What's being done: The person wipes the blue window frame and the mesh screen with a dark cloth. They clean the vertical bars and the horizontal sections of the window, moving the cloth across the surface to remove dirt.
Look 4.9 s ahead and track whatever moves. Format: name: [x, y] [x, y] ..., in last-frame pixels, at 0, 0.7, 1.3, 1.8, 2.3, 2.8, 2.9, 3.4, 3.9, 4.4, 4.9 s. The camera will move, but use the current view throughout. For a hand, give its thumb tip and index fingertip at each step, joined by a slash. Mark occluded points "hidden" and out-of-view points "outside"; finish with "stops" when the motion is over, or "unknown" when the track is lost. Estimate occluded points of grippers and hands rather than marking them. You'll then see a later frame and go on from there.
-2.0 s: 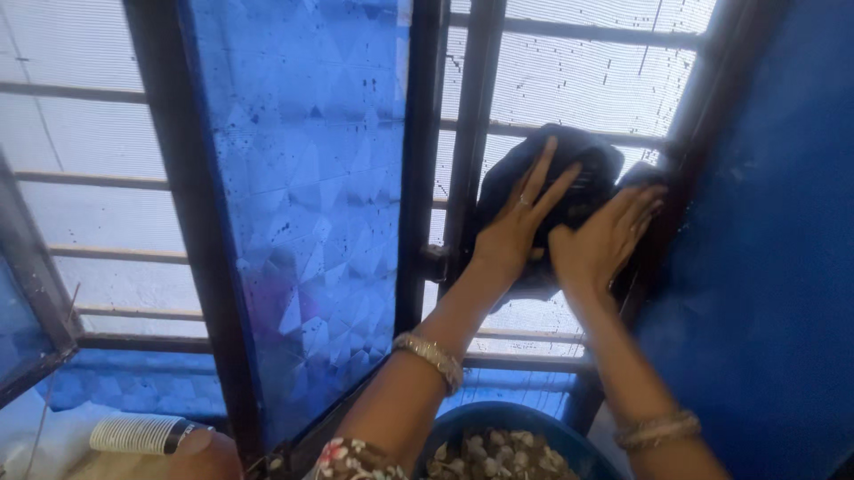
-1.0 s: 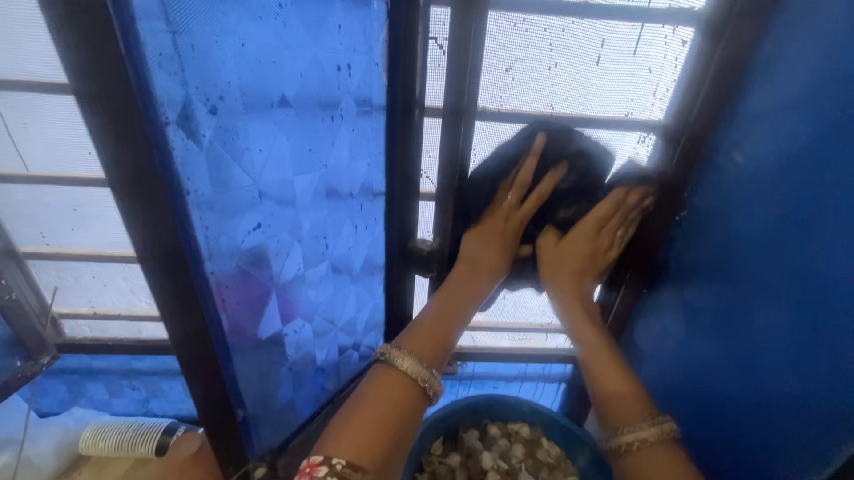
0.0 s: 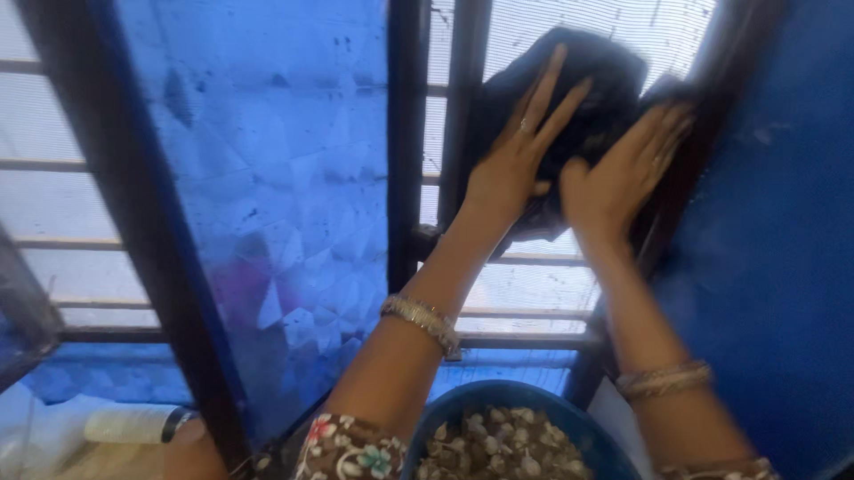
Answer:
dark navy cloth: [576, 120] [559, 210] [555, 214] [565, 159] [570, 181] [561, 214] [572, 174] [559, 205] [545, 264] [532, 251] [548, 227]
left hand: [552, 194]/[585, 77] [538, 267]/[565, 177] [534, 274]/[556, 185] [548, 223]/[567, 123] [551, 241]/[574, 140] [537, 263]/[566, 174] [544, 232]/[582, 135] [521, 246]/[563, 166] [527, 313]/[547, 233] [516, 303]/[534, 222] [499, 264]/[567, 204]
right hand: [587, 163]/[672, 109] [564, 238]/[635, 191] [557, 242]/[629, 197] [571, 195]/[647, 138] [574, 213]/[655, 155] [561, 237]/[637, 188] [576, 209]/[658, 163] [558, 232]/[630, 184] [542, 286]/[610, 240] [532, 277]/[595, 227] [561, 241]/[633, 179]

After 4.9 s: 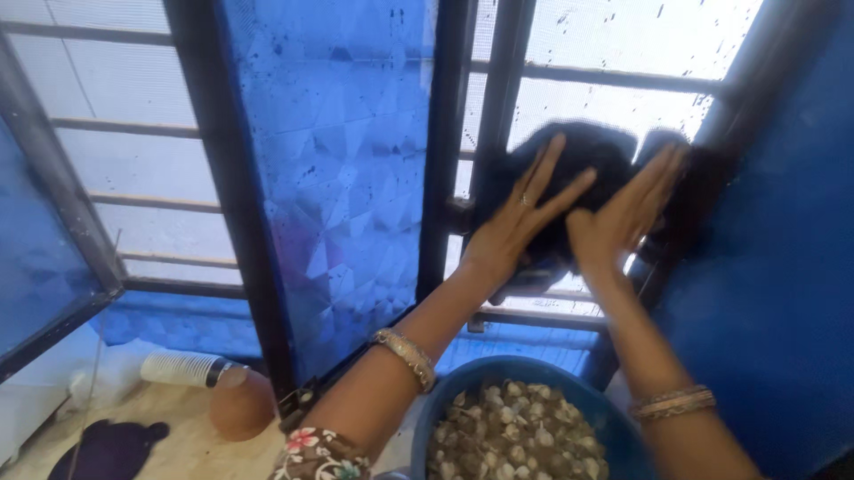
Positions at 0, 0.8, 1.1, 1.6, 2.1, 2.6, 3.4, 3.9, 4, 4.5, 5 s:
dark navy cloth: [576, 197] [562, 204] [559, 195] [554, 197] [555, 193] [557, 194] [571, 200] [561, 221] [566, 218] [574, 207] [590, 190]
left hand: [522, 234]/[600, 175] [526, 195]/[586, 162] [540, 182]/[586, 145] [513, 223]/[561, 177] [539, 248]/[546, 234] [542, 224]/[579, 177] [558, 233]/[584, 179] [538, 237]/[580, 200] [552, 246]/[580, 203] [544, 226]/[587, 193] [569, 207]/[613, 178]
right hand: [588, 213]/[672, 150] [570, 228]/[621, 159] [565, 236]/[620, 136] [559, 190]/[623, 146] [588, 183]/[617, 148] [552, 234]/[613, 160] [567, 227]/[619, 159] [555, 242]/[606, 193] [561, 243]/[610, 197] [578, 234]/[611, 187] [596, 215]/[634, 172]

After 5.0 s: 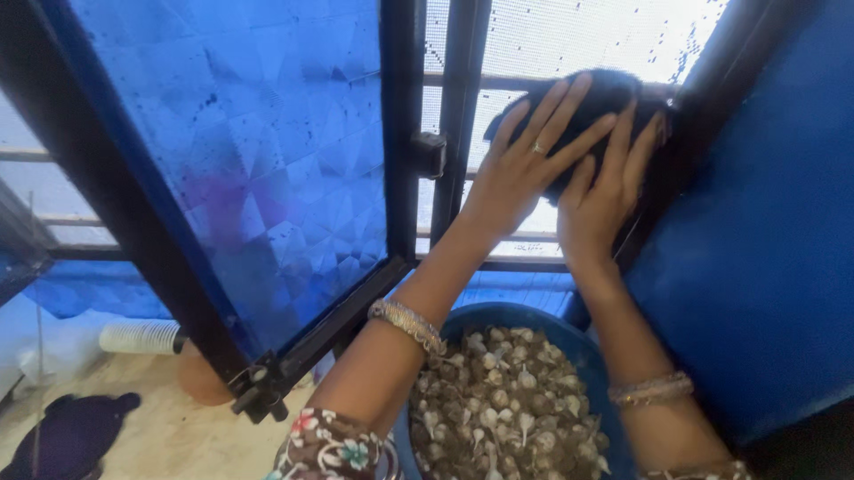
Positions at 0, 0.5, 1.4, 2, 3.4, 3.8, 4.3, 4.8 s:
dark navy cloth: [583, 129] [594, 110] [562, 217] [553, 206] [538, 215] [546, 191] [533, 212] [525, 241]
left hand: [558, 151]/[610, 114] [573, 134]/[616, 92] [539, 229]/[587, 203] [519, 215]/[570, 184] [495, 238]/[538, 203] [510, 210]/[541, 174] [497, 230]/[510, 208] [489, 251]/[500, 248]
right hand: [589, 158]/[633, 107] [596, 141]/[639, 84] [566, 232]/[613, 196] [556, 223]/[598, 184] [560, 230]/[562, 206] [572, 207]/[576, 179] [563, 225]/[560, 200] [552, 243]/[542, 223]

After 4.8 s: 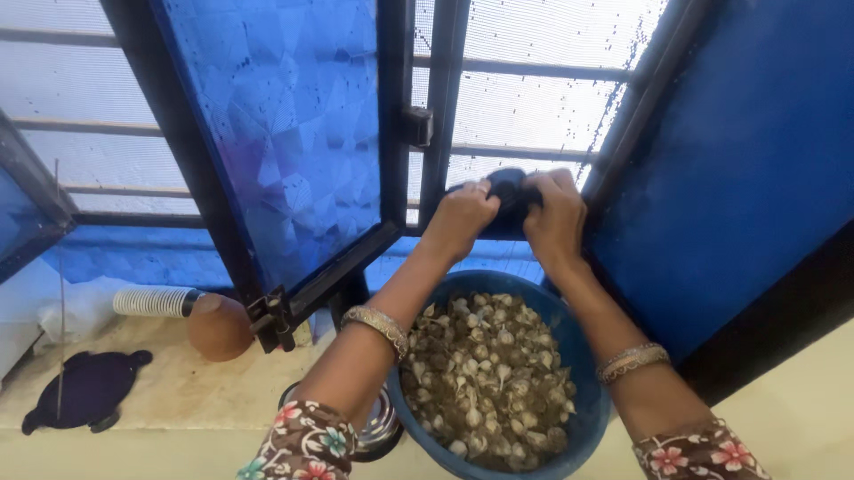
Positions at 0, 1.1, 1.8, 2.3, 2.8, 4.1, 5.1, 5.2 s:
dark navy cloth: [511, 200] [515, 205] [483, 259] [476, 249] [463, 259] [236, 20] outside outside
blue glass window shutter with black frame: [287, 127] [287, 127] [287, 127] [287, 127] [287, 127] outside outside outside
left hand: [477, 211]/[488, 208] [478, 216]/[493, 197] [463, 218]/[462, 213] [479, 231]/[477, 226] [446, 252]/[446, 244] [112, 60]/outside unknown
right hand: [537, 202]/[527, 183] [545, 211]/[545, 176] [500, 216]/[493, 192] [515, 225]/[505, 205] [492, 232]/[479, 215] [169, 58]/[212, 28] unknown

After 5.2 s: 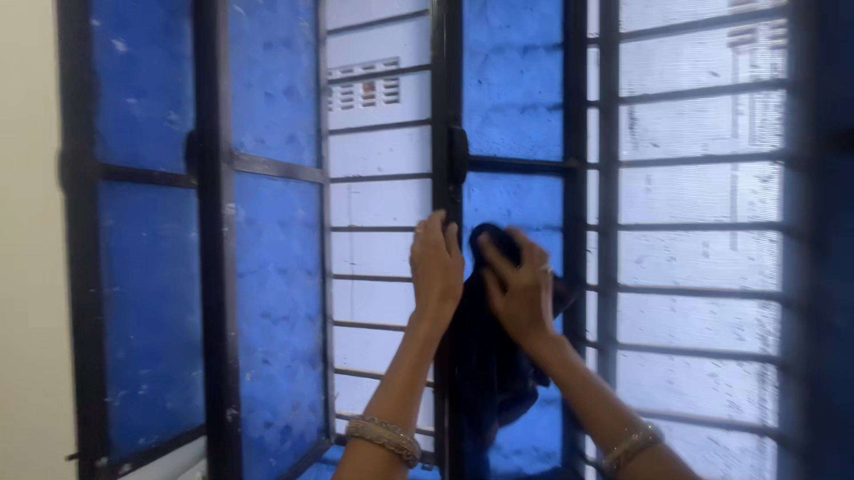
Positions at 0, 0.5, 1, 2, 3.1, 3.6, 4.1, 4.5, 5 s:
dark navy cloth: [494, 333] [504, 298] [509, 324] [503, 289] [511, 268] [504, 270] [510, 311] [528, 288] [533, 307]
blue glass window shutter with black frame: [514, 287] [524, 297] [528, 304] [522, 304] [520, 290] stops
left hand: [452, 218]/[442, 206] [456, 229]/[449, 222] [456, 225]/[450, 220] [452, 230]/[445, 226] [454, 238]/[446, 223] [455, 242]/[448, 222] [454, 243]/[449, 223] [453, 243]/[449, 231] [454, 245]/[448, 233]
right hand: [486, 269]/[483, 234] [486, 232]/[473, 205] [486, 252]/[472, 233] [489, 219]/[480, 193] [496, 200]/[481, 181] [500, 190]/[492, 174] [496, 242]/[475, 218] [556, 228]/[567, 211] [563, 240]/[572, 234]

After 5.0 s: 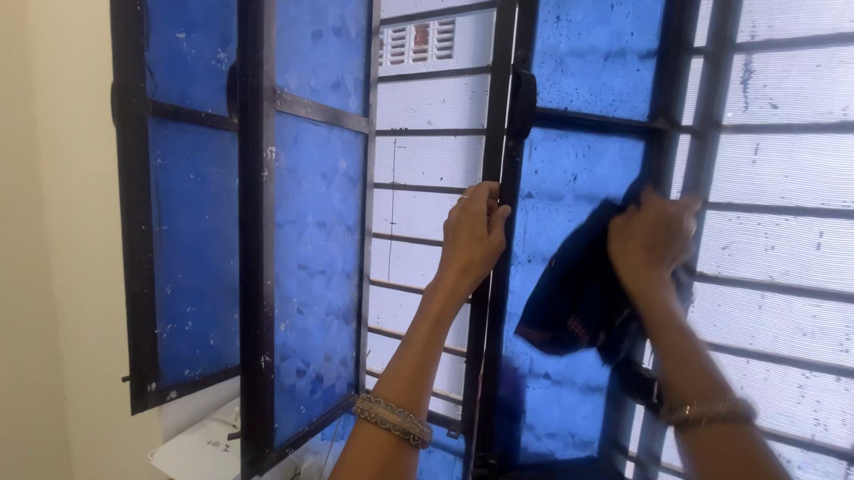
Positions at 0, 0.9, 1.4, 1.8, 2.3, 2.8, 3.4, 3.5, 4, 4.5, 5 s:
dark navy cloth: [587, 283] [564, 292] [546, 360] [549, 287] [568, 288] [587, 325] [589, 327] [584, 330] [553, 263] [531, 320] [527, 338]
blue glass window shutter with black frame: [576, 267] [567, 281] [567, 293] [570, 292] [575, 289] [565, 283] [565, 283] [565, 283] [573, 288] [564, 284] [568, 282]
left hand: [507, 207]/[500, 193] [490, 228]/[484, 245] [492, 236]/[488, 248] [494, 236]/[489, 249] [496, 239]/[494, 249] [574, 349]/[546, 293] [565, 286]/[578, 284] [556, 280]/[575, 287] [492, 262]/[494, 266] stops
right hand: [633, 211]/[643, 204] [554, 216]/[530, 190] [522, 287]/[507, 263] [554, 222]/[542, 195] [588, 237]/[576, 204] [600, 252]/[607, 240] [610, 300]/[608, 268] [577, 330]/[593, 265] [532, 278]/[543, 220] [523, 341]/[506, 298] [516, 361]/[506, 316]

